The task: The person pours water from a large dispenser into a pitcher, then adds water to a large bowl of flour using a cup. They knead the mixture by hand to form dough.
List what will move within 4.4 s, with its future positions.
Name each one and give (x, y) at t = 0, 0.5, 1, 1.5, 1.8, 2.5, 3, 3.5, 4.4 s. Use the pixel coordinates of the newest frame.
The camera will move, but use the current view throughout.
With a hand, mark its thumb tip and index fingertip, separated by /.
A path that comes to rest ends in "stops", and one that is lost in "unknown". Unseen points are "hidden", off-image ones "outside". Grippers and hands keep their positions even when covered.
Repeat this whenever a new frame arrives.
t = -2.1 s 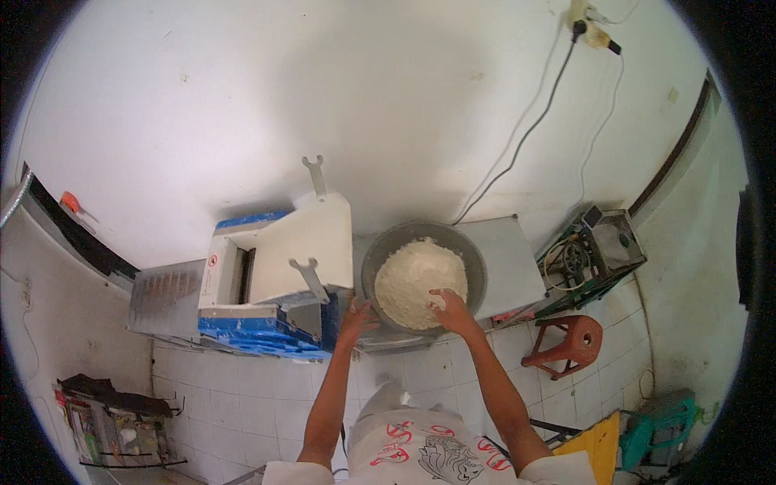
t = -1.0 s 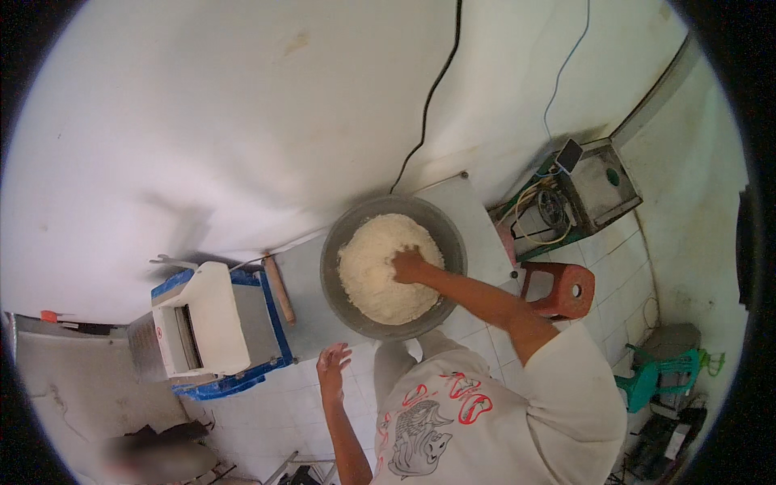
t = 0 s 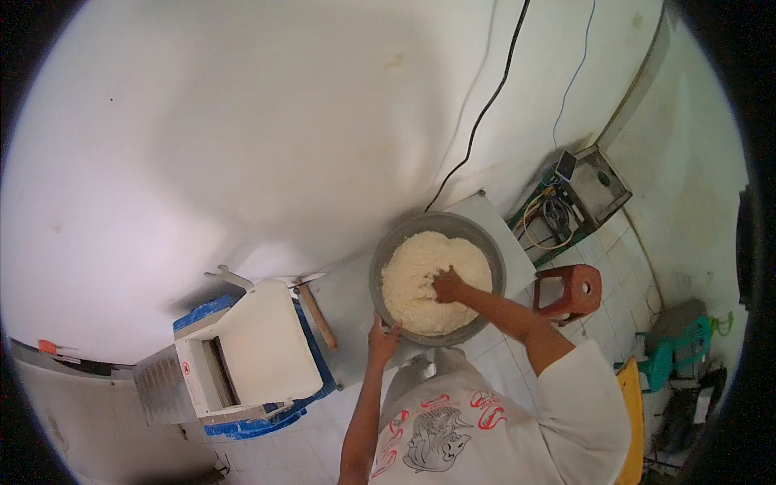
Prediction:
left hand: (400, 323)/(380, 311) (395, 323)/(383, 316) (407, 377)/(401, 369) (399, 323)/(377, 316) (401, 324)/(377, 316) (402, 322)/(378, 315) (402, 322)/(378, 313) (403, 323)/(378, 316) (397, 325)/(376, 316)
right hand: (435, 301)/(434, 285) (419, 307)/(410, 292) (440, 304)/(436, 293) (426, 293)/(426, 286) (425, 275)/(428, 267) (419, 290)/(425, 281) (442, 323)/(445, 313) (423, 298)/(428, 293) (427, 281)/(436, 273)

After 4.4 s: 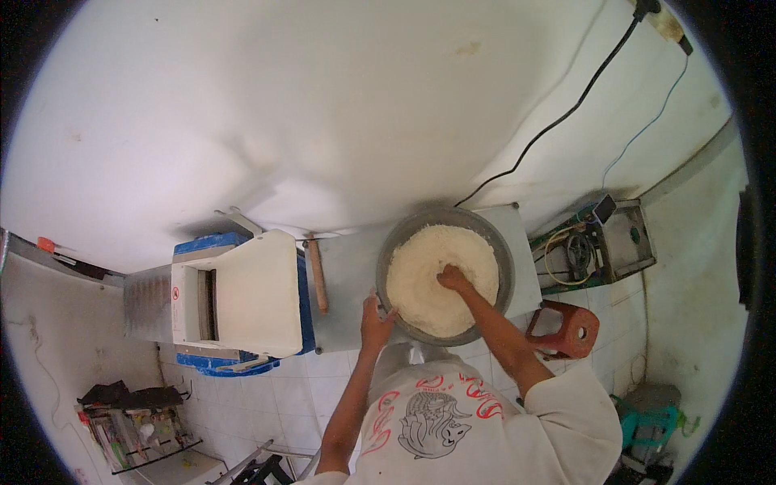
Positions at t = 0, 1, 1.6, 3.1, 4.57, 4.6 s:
left hand: (393, 309)/(375, 294) (378, 315)/(364, 316) (380, 323)/(370, 326) (362, 336)/(361, 332) (364, 342)/(367, 343) (364, 341)/(367, 342)
right hand: (435, 275)/(446, 269) (429, 275)/(434, 272) (446, 251)/(456, 247) (427, 295)/(435, 288) (431, 289)/(435, 283) (430, 284)/(434, 279)

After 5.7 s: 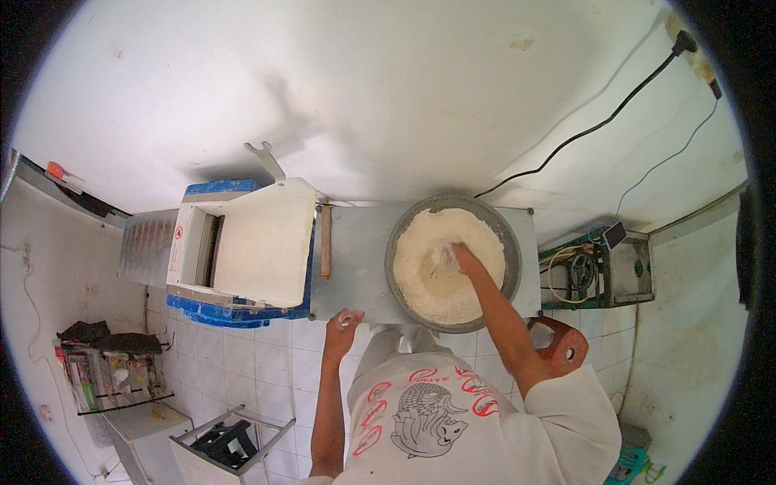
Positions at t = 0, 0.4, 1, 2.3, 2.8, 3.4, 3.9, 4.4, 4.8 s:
left hand: (361, 315)/(362, 316) (363, 313)/(367, 311) (366, 324)/(367, 325) (368, 349)/(370, 347) (362, 354)/(365, 353) (375, 338)/(378, 337) (399, 331)/(399, 331) (416, 315)/(415, 315) (404, 344)/(402, 344)
right hand: (445, 247)/(444, 242) (457, 238)/(468, 227) (434, 279)/(440, 271) (434, 273)/(440, 265) (437, 269)/(441, 268) (467, 265)/(472, 258) (462, 263)/(467, 249) (481, 242)/(487, 234) (458, 287)/(478, 274)

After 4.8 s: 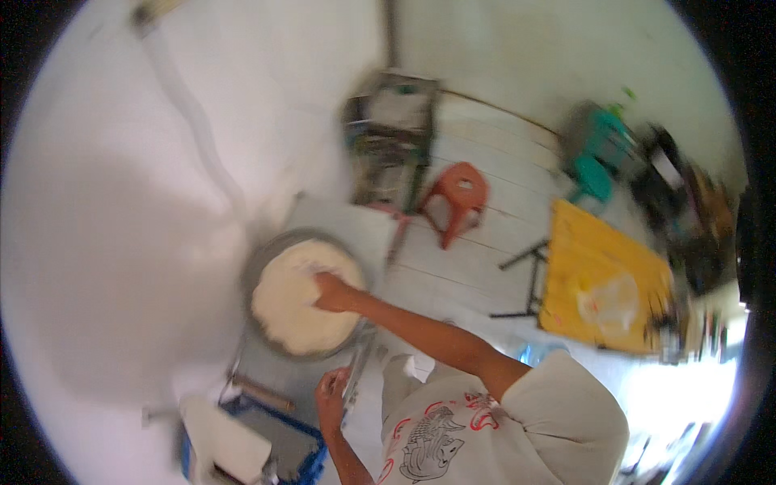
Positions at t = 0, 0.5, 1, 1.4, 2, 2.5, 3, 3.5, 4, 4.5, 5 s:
translucent plastic pitcher: (612, 306) (652, 293) (628, 292) (619, 289) (568, 284) (455, 265) (366, 237) (319, 219) (290, 232) (275, 245) (275, 248)
yellow plastic cup: hidden (612, 280) (603, 278) (611, 278) (536, 314) (369, 354) (312, 305) (307, 280) (280, 297) (268, 309) (267, 311)
left hand: (347, 373)/(350, 373) (516, 324)/(511, 319) (565, 295)/(556, 289) (563, 297)/(558, 302) (487, 330)/(478, 342) (390, 341)/(387, 348) (354, 312)/(360, 324) (351, 293)/(359, 306) (331, 306)/(337, 317) (321, 313)/(331, 326) (318, 315)/(329, 328)
right hand: (317, 305)/(315, 281) (617, 308)/(622, 305) (624, 319)/(610, 323) (620, 316)/(620, 314) (603, 285)/(602, 272) (510, 212)/(504, 202) (389, 170)/(406, 171) (325, 161)/(359, 159) (301, 175)/(335, 170) (289, 185)/(324, 180) (290, 189)/(319, 181)

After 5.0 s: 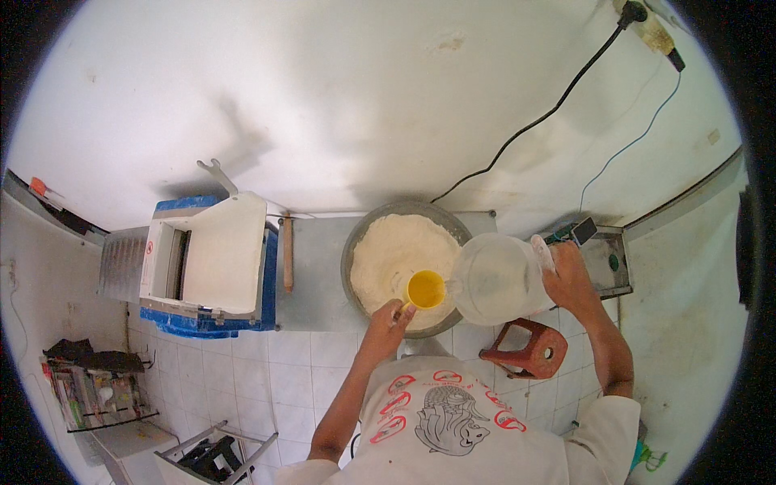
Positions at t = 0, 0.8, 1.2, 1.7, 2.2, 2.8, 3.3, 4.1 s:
yellow plastic cup: (426, 290) (426, 289) (425, 289) (421, 285) (378, 258) (371, 246) (422, 277) (431, 282)
left hand: (413, 307)/(400, 318) (413, 306)/(402, 317) (413, 307)/(401, 318) (406, 303)/(397, 308) (378, 277)/(371, 274) (370, 277)/(367, 270) (413, 294)/(401, 301) (422, 299)/(410, 309)
right hand: (537, 247)/(547, 267) (536, 253)/(543, 264) (534, 258)/(541, 262) (555, 253)/(554, 279) (565, 267)/(563, 276) (570, 263)/(561, 281) (541, 262)/(543, 261) (523, 254)/(526, 249)

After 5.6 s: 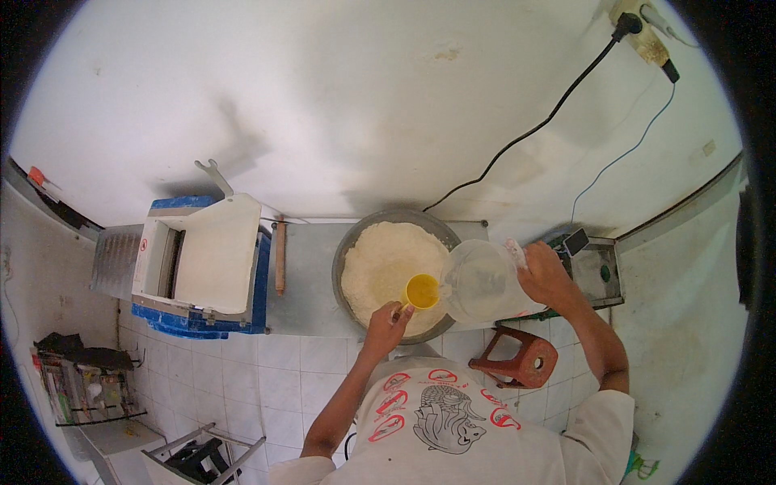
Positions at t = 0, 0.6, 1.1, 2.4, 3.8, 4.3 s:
translucent plastic pitcher: (485, 281) (493, 279) (501, 283) (488, 281) stops
yellow plastic cup: (422, 292) (395, 280) (369, 257) (428, 287) stops
left hand: (412, 309)/(401, 316) (391, 299)/(382, 302) (369, 283)/(364, 278) (423, 306)/(411, 315) (419, 305)/(409, 314) (416, 303)/(405, 314)
right hand: (517, 268)/(525, 264) (543, 267)/(542, 270) (561, 268)/(552, 276) (509, 267)/(519, 264) (512, 262)/(524, 261) (523, 266)/(526, 259)

